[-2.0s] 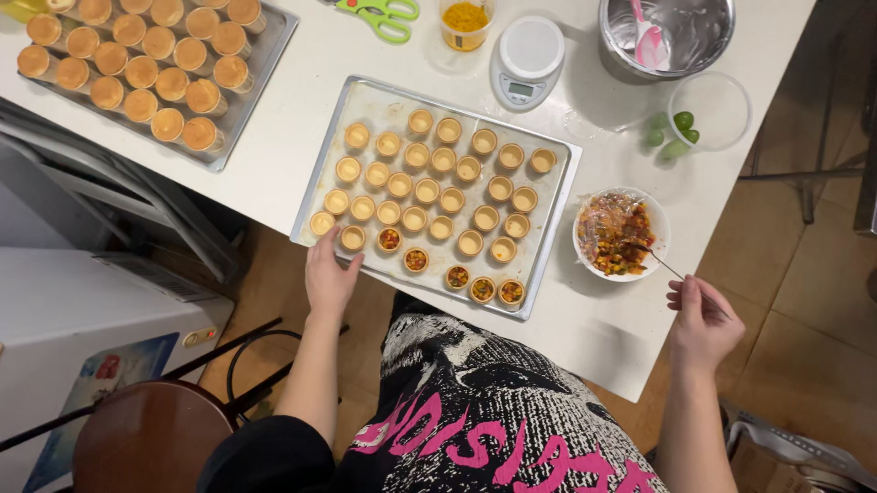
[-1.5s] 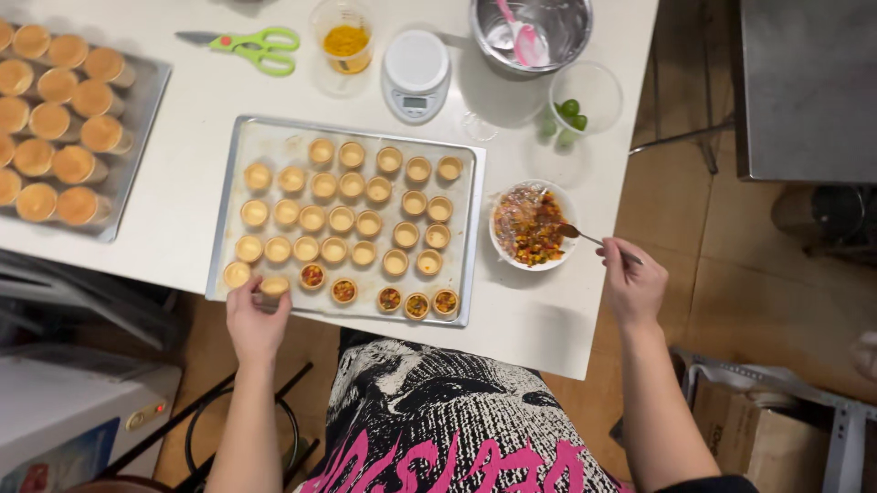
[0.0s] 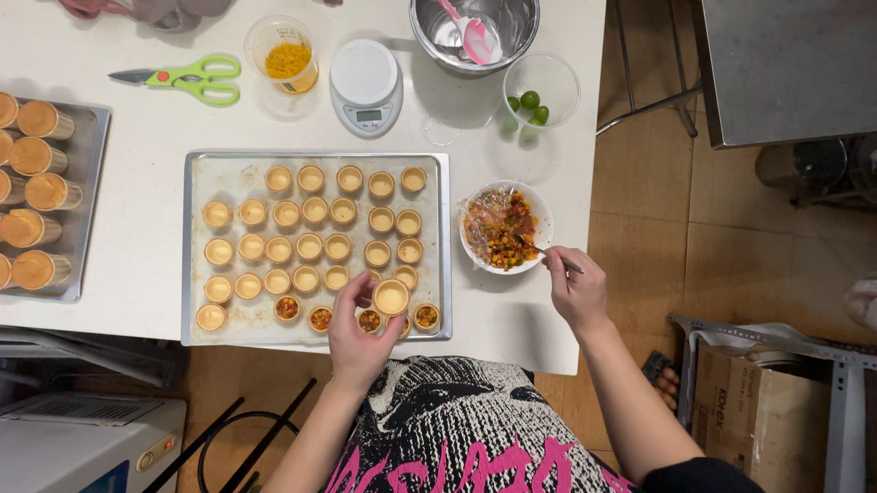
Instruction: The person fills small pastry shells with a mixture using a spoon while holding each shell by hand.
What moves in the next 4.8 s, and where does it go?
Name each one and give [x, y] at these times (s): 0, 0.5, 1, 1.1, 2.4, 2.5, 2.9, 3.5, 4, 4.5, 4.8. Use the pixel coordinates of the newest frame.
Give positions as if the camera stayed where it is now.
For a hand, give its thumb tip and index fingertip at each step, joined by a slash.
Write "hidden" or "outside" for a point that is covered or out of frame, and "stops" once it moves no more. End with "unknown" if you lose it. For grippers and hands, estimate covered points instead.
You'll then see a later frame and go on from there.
small round pastry shell: [391, 297] [402, 293] [438, 277] [446, 270] [484, 322] [480, 325] [485, 335] [492, 335] [502, 334] [498, 328] [495, 324]
long metal spoon: [550, 255] [565, 249] [580, 258] [581, 254] [583, 383] [585, 392] [585, 404] [603, 401] [599, 396] [622, 392] [590, 384]
left hand: [400, 310]/[371, 274] [410, 309]/[388, 273] [443, 294]/[427, 256] [452, 290]/[438, 252] [487, 348]/[485, 297] [484, 349]/[479, 298] [487, 360]/[486, 308] [493, 360]/[492, 308] [505, 362]/[505, 304] [501, 356]/[499, 302] [496, 349]/[496, 298]
right hand: [551, 252]/[549, 252] [587, 244]/[573, 247] [607, 253]/[591, 256] [607, 251]/[591, 252] [602, 410]/[607, 390] [607, 422]/[608, 403] [600, 435]/[604, 411] [620, 439]/[624, 404] [608, 437]/[613, 400] [636, 430]/[638, 394] [601, 421]/[603, 390]

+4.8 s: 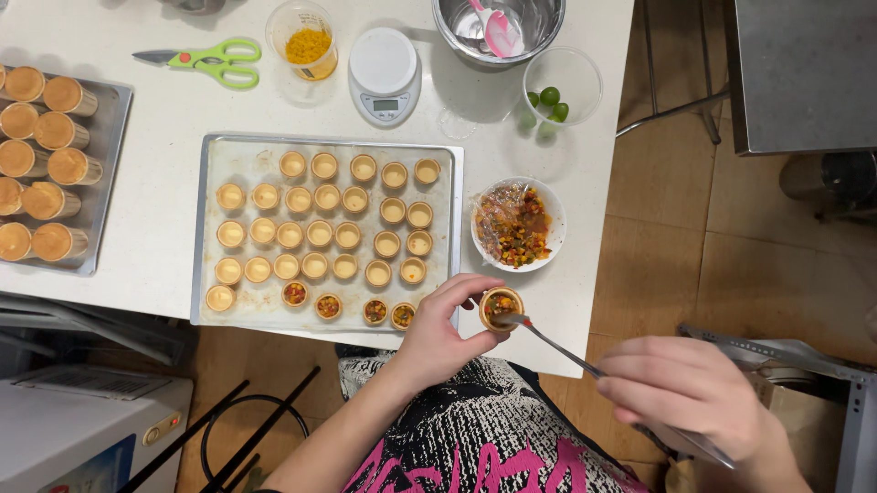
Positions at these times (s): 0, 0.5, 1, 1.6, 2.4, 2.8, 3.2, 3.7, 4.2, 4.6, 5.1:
small round pastry shell: [500, 310] [471, 290] [471, 291] [488, 264] [503, 264] [502, 265] [508, 271] [506, 279] [511, 287] stops
long metal spoon: [593, 370] [593, 252] [580, 252] [623, 263] [595, 316] [667, 292] [640, 307] [648, 299] [648, 305] [665, 300] [677, 315]
left hand: [500, 335]/[502, 284] [475, 312]/[467, 267] [476, 315]/[468, 270] [493, 283]/[487, 243] [509, 289]/[504, 240] [509, 291]/[501, 241] [514, 298]/[507, 247] [512, 307]/[507, 254] [513, 313]/[510, 261] stops
right hand: [604, 407]/[607, 376] [601, 247]/[596, 247] [602, 238]/[588, 246] [668, 262]/[648, 264] [625, 358]/[620, 330] [720, 313]/[690, 306] [695, 320]/[669, 316] [711, 300]/[681, 302] [714, 299]/[684, 305] [725, 301]/[694, 304] [747, 324]/[712, 330]

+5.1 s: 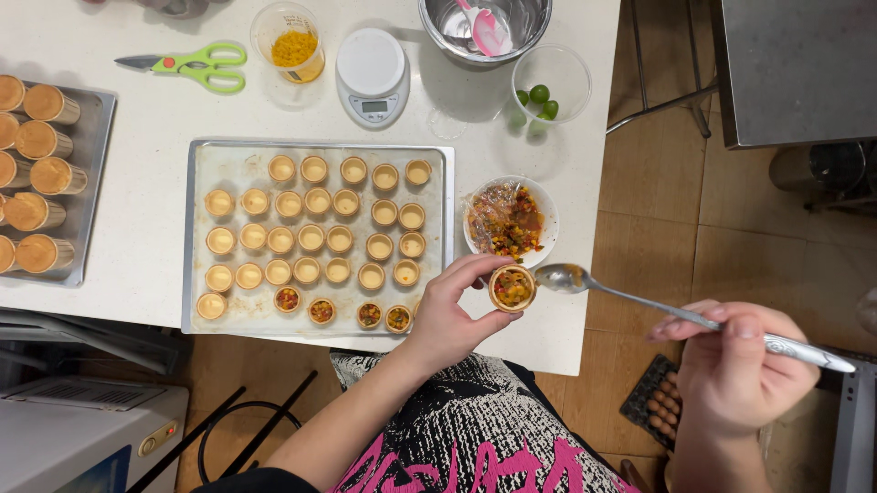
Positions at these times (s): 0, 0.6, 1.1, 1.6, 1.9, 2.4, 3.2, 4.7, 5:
small round pastry shell: [511, 288] [503, 287] [504, 289] [509, 293] [484, 271] [505, 293] [518, 269] [523, 253] [524, 247]
long metal spoon: [674, 312] [665, 320] [665, 313] [665, 300] [648, 285] [622, 308] [640, 291] [630, 293] [609, 306]
left hand: [515, 315]/[510, 263] [508, 311]/[501, 260] [509, 314]/[502, 262] [513, 321]/[507, 267] [493, 297]/[484, 247] [509, 319]/[504, 268] [523, 296]/[516, 244] [527, 279]/[518, 229] [531, 272]/[521, 222]
right hand: [744, 319]/[709, 327] [727, 323]/[694, 325] [722, 310]/[692, 316] [730, 298]/[692, 311] [702, 283]/[677, 289] [679, 305]/[654, 312] [699, 296]/[673, 296] [679, 324]/[651, 312] [638, 352]/[614, 317]

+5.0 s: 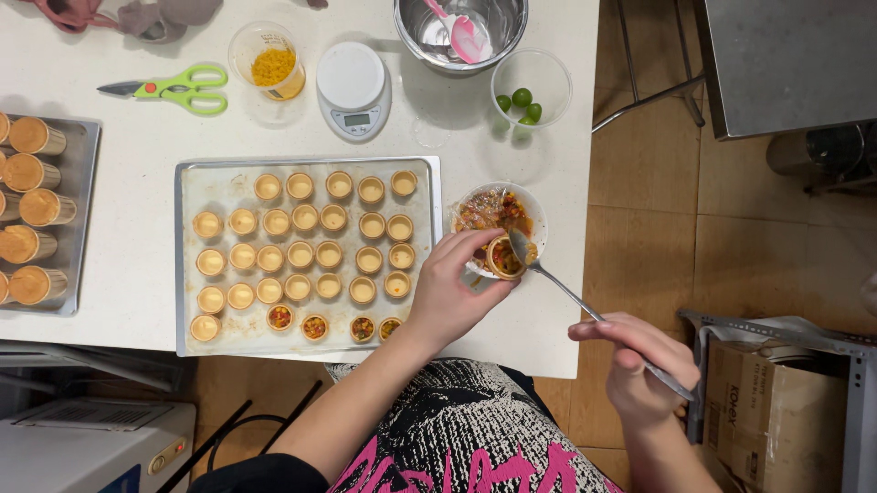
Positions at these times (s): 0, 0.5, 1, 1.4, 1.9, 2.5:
small round pastry shell: [504, 257] [506, 240] [537, 211] [552, 203] [555, 205] [507, 239]
long metal spoon: [592, 314] [575, 303] [588, 269] [593, 271] [592, 272] [593, 310]
left hand: [513, 281]/[500, 232] [515, 264]/[505, 214] [545, 233]/[540, 196] [545, 227]/[527, 202] [541, 227]/[523, 196] [511, 267]/[511, 213]
right hand: [621, 360]/[599, 323] [601, 347]/[580, 316] [642, 308]/[606, 287] [642, 291]/[603, 277] [639, 294]/[602, 282] [634, 358]/[607, 330]

